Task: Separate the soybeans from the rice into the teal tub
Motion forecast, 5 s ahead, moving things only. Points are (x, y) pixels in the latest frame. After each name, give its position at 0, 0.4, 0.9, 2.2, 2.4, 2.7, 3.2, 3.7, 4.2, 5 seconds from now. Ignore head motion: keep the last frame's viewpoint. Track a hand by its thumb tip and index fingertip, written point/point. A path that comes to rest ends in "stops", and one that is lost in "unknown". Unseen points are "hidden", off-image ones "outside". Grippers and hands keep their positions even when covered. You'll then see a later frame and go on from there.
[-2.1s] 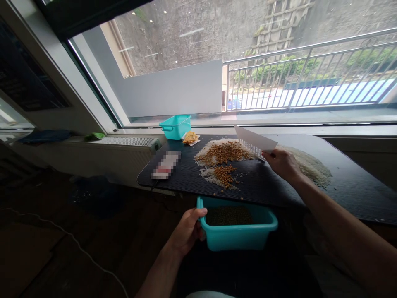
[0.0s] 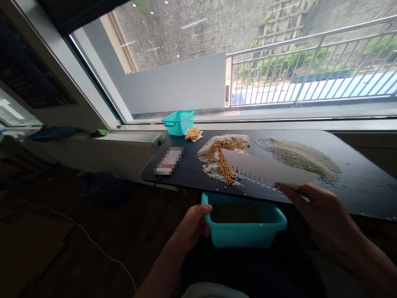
white slotted plastic scraper: (264, 171) (243, 172) (276, 137) (260, 153) (266, 152) (271, 156) (273, 154) (266, 154) (271, 161) (287, 191)
right hand: (279, 186)/(278, 190) (260, 186)/(255, 188) (283, 150)/(284, 155) (269, 169)/(270, 177) (273, 169)/(274, 177) (278, 172)/(281, 180) (279, 170)/(279, 173) (271, 170)/(270, 174) (281, 179)/(279, 180) (306, 213)/(301, 209)

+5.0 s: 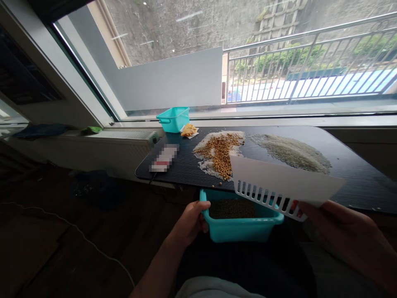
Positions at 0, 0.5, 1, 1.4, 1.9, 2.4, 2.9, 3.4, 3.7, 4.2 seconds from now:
teal plastic tub: (241, 218) (233, 216) stops
white slotted plastic scraper: (281, 185) (251, 175) (260, 166) (263, 167) (257, 168) (255, 171) (267, 172) (264, 166) (260, 167) (257, 170)
right hand: (298, 206)/(294, 202) (263, 189)/(259, 188) (273, 184)/(269, 183) (275, 185)/(272, 186) (272, 183)/(269, 184) (267, 187)/(263, 186) (278, 189)/(274, 186) (275, 181)/(271, 184) (273, 181)/(270, 187) (269, 187)/(266, 186)

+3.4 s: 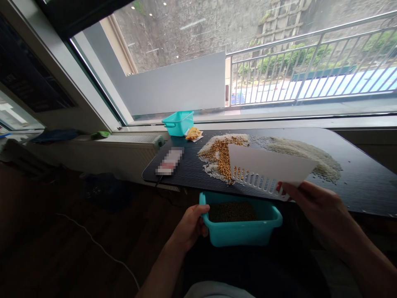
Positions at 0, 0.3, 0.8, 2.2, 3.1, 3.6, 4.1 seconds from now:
teal plastic tub: (240, 220) (240, 221) (239, 220) (238, 221) (242, 222) (271, 232) (253, 226)
white slotted plastic scraper: (270, 170) (266, 171) (262, 173) (260, 176) (284, 170) hidden hidden
left hand: (210, 204)/(203, 217) (210, 204)/(203, 217) (210, 204)/(204, 217) (209, 204)/(203, 217) (212, 205)/(206, 217) (232, 208)/(225, 220) (221, 206)/(214, 219)
right hand: (281, 186)/(278, 188) (280, 186)/(277, 191) (276, 192)/(272, 190) (277, 193)/(273, 195) (296, 187)/(294, 191) unknown

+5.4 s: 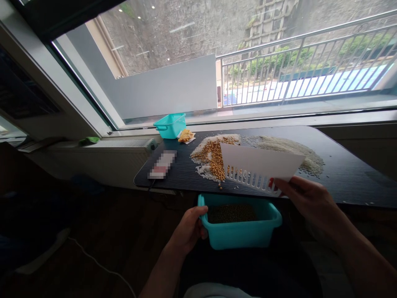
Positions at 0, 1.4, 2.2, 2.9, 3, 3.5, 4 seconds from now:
white slotted plastic scraper: (260, 167) (253, 165) (249, 168) (250, 170) (251, 170) (245, 172) (250, 174)
right hand: (272, 181)/(272, 187) (268, 177)/(267, 183) (264, 179)/(264, 185) (266, 183)/(264, 187) (265, 182)/(265, 187) (261, 185)/(259, 186) (265, 186)/(262, 187)

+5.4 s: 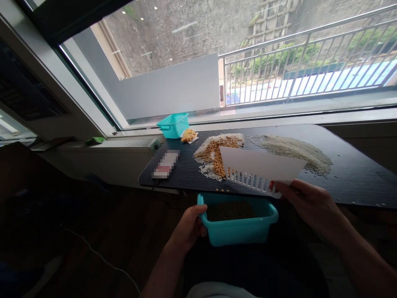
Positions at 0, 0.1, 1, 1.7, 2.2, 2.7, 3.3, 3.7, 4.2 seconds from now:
white slotted plastic scraper: (261, 170) (256, 168) (255, 164) (251, 169) (264, 159) (254, 162) (278, 173) (275, 173) (246, 170)
right hand: (272, 184)/(270, 187) (270, 182)/(268, 187) (266, 178)/(264, 183) (262, 184)/(259, 187) (273, 173)/(270, 178) (268, 176)/(265, 179) (291, 192)/(288, 190) (286, 192)/(283, 191) (261, 183)/(257, 185)

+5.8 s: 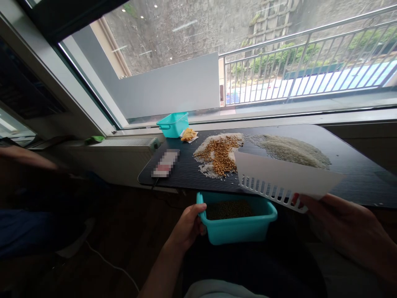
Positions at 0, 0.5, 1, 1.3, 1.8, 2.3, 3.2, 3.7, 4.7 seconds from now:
white slotted plastic scraper: (283, 180) (276, 172) (269, 165) (267, 168) (249, 171) (236, 179) (234, 160) (238, 160) (267, 160)

